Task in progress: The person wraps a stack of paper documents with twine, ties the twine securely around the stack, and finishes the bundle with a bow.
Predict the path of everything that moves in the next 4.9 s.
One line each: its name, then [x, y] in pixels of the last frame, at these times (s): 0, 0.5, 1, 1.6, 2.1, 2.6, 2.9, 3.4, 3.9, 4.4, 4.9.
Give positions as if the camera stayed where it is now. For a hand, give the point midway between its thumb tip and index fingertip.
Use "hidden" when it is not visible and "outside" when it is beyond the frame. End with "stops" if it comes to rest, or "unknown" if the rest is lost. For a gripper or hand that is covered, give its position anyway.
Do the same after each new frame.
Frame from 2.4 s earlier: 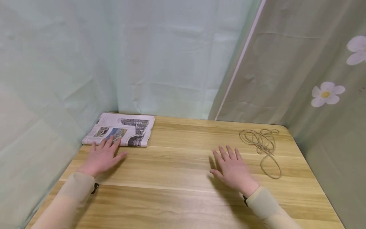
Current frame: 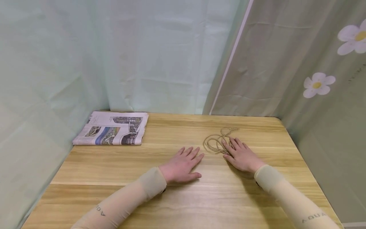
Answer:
brown jute twine: [220, 144] [204, 154] [204, 161] [197, 159] [200, 154] [199, 156] [198, 156] [198, 155] [193, 158] [188, 164] [186, 166]
right hand: [218, 149] [203, 160] [210, 156] [233, 149] [241, 148] [222, 152] [222, 153] [242, 146] [278, 142] [272, 145] [263, 155]

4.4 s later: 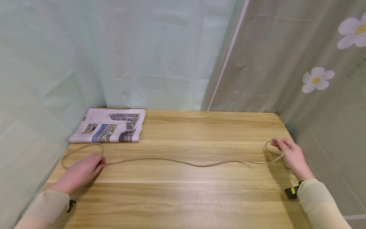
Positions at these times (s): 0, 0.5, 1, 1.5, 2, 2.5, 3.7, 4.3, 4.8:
brown jute twine: [186, 163] [184, 164] [185, 166] [185, 162] [185, 160] [184, 157] [185, 154] [184, 152] [179, 155]
left hand: [98, 166] [121, 161] [123, 163] [104, 165] [101, 163] [100, 159] [102, 153] [105, 145] [115, 135]
right hand: [270, 141] [261, 151] [256, 160] [258, 160] [257, 159] [256, 156] [253, 153] [244, 147] [197, 155]

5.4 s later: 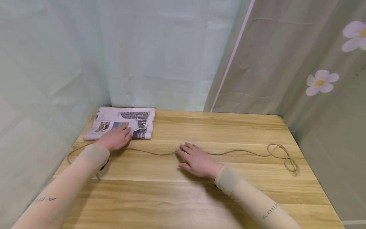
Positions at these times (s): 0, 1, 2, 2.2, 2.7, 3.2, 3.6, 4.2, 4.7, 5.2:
folded newspaper stack: [121, 123] [152, 123] [157, 124] [156, 124] [160, 127] [166, 124] [183, 128] [187, 149] [191, 155] [190, 157]
left hand: [125, 132] [122, 123] [120, 129] [121, 128] [129, 128] [139, 128] [157, 136] [158, 140] [168, 156] [167, 159]
right hand: [171, 158] [188, 140] [180, 135] [180, 136] [187, 136] [194, 136] [186, 136] [197, 147] [202, 150] [202, 151]

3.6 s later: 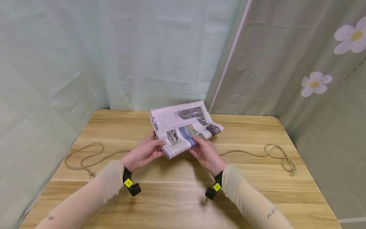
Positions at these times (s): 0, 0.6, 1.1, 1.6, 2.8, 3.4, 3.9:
folded newspaper stack: [184, 128] [188, 149] [192, 155] [190, 157] stops
left hand: [157, 136] [159, 141] [168, 157] [168, 159] [170, 164] stops
right hand: [186, 136] [197, 147] [203, 151] [203, 152] [202, 161] [201, 162] unknown

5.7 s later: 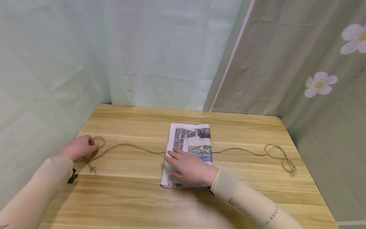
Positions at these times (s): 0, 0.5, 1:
left hand: [87, 147] [91, 142] [114, 119]
right hand: [161, 166] [164, 166] [173, 155]

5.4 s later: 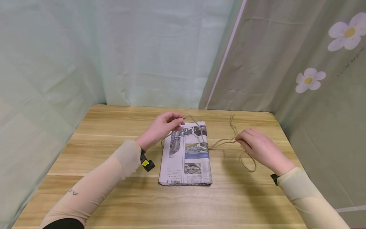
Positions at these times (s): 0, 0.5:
right hand: [232, 142] [214, 129]

